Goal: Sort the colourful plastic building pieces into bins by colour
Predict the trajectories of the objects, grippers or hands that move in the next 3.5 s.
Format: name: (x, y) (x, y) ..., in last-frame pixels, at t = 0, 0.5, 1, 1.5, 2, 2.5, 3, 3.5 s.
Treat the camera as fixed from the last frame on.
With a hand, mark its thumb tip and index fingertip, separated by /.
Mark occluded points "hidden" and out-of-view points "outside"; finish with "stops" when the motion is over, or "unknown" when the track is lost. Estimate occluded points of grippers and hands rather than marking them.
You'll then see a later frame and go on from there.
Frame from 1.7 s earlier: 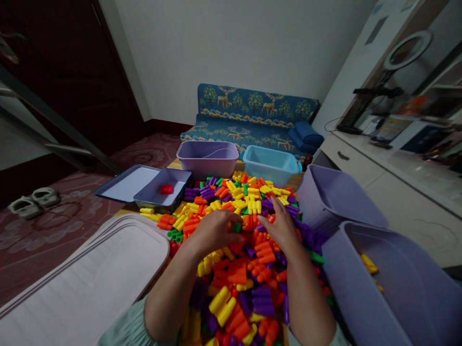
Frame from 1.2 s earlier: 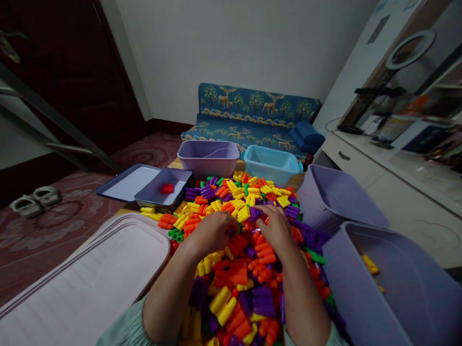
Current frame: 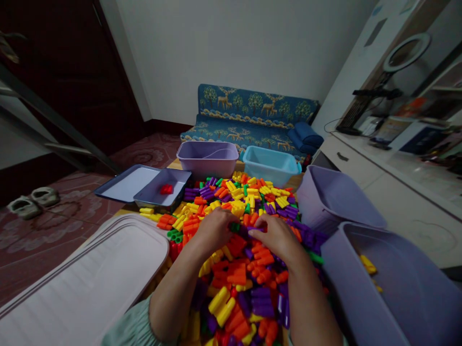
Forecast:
purple building piece: hidden hidden hidden hidden (248, 230) (240, 209) (236, 207) (238, 205)
left hand: (231, 231)/(240, 226) (230, 229)/(242, 224) (226, 207)/(234, 206) (234, 211)/(235, 215) (236, 209)/(237, 210) (245, 207)/(245, 205) (242, 205)/(237, 203) (245, 206)/(241, 201)
right hand: (252, 230)/(256, 230) (248, 232)/(246, 219) (257, 215)/(249, 212) (253, 236)/(242, 226) (247, 230)/(244, 222) (244, 214)/(241, 208) (237, 215)/(241, 204) (243, 209)/(245, 205)

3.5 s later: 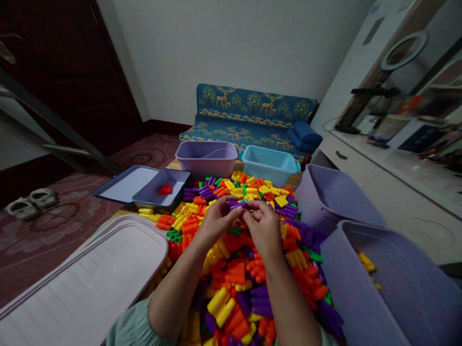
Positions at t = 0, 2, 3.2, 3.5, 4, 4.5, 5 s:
yellow building piece: hidden hidden (233, 222) (234, 217) (240, 209) stops
right hand: (241, 209)/(243, 205) (251, 206)/(252, 204) (233, 226)/(231, 217) (232, 222)/(233, 221) (241, 209)/(240, 208) (238, 212)/(239, 207) (238, 213)/(243, 211)

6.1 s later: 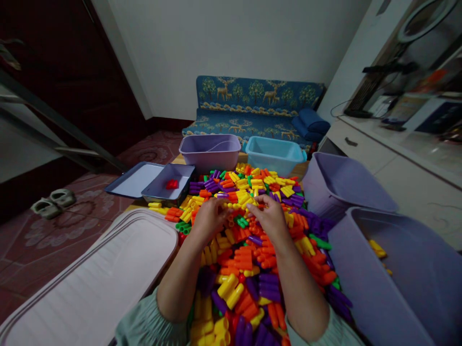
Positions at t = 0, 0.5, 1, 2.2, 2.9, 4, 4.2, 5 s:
yellow building piece: (246, 202) (242, 199) (243, 199) (245, 199) (289, 181) (393, 271) stops
left hand: (231, 208)/(230, 205) (242, 199)/(242, 199) (244, 202)/(246, 198) (240, 202)/(239, 195) (238, 200)/(238, 195) (236, 202)/(237, 195) (232, 202)/(231, 190) (255, 226)/(259, 216)
right hand: (248, 204)/(252, 202) (242, 205)/(246, 203) (242, 205)/(247, 201) (240, 205)/(242, 197) (288, 183)/(286, 178) (411, 223)/(404, 208) (340, 188)/(335, 187) (275, 218)/(270, 204)

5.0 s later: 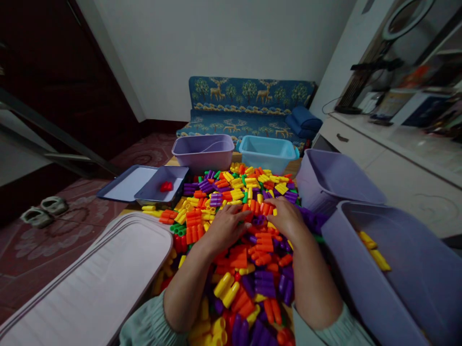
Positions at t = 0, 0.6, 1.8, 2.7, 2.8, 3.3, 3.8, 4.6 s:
orange building piece: (264, 209) (244, 202) (238, 200) (248, 203) (248, 203) (250, 205) (249, 207) (244, 196)
left hand: (249, 224)/(253, 214) (236, 205)/(235, 200) (236, 202)/(235, 191) (221, 206)/(227, 201) (222, 203)/(225, 196) (226, 203)/(230, 190) (229, 207)/(230, 194) (227, 196)/(223, 190)
right hand: (270, 215)/(265, 202) (249, 203)/(248, 198) (236, 207)/(236, 196) (253, 204)/(253, 201) (253, 205)/(253, 201) (248, 207)/(250, 196) (248, 209)/(247, 203) (246, 200)/(243, 202)

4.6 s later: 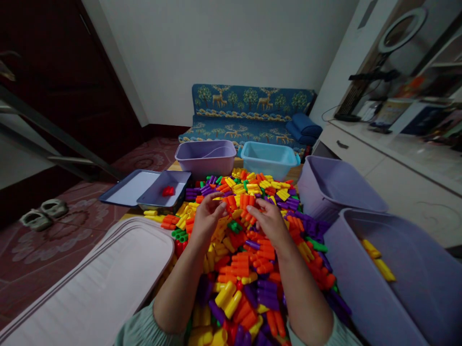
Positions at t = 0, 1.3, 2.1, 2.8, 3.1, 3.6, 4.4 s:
orange building piece: (246, 202) (238, 209) (264, 202) (250, 204) (250, 204) (250, 203) (279, 178)
left hand: (229, 202)/(225, 196) (236, 208)/(235, 200) (238, 188)/(239, 179) (214, 165)/(220, 162) (215, 171)/(220, 166) (217, 168)/(221, 166) (255, 172)/(263, 158)
right hand: (248, 206)/(245, 208) (238, 213)/(238, 206) (259, 200)/(260, 197) (249, 202)/(251, 200) (249, 202)/(250, 200) (250, 202)/(251, 200) (279, 173)/(282, 178)

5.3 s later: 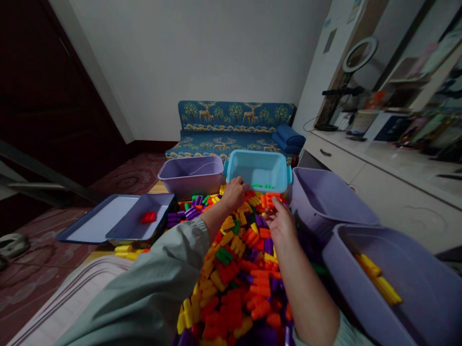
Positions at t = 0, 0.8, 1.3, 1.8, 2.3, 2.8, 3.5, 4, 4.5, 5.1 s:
orange building piece: (271, 201) (281, 205) (282, 203) (298, 198) (306, 202) (316, 205) hidden hidden hidden hidden
small orange building piece: hidden hidden hidden hidden hidden hidden (250, 237) (225, 273) (229, 248) (237, 227)
left hand: (242, 191)/(249, 188) (243, 183)/(248, 178) (249, 181)/(258, 170) unknown
right hand: (272, 195)/(274, 201) (284, 203)/(284, 208) (287, 200)/(286, 204) (306, 196)/(300, 198) (318, 190)/(313, 188) (269, 210)/(267, 207) (248, 243)/(246, 232) (226, 286)/(225, 265) (232, 255)/(228, 245) (226, 231)/(231, 222)

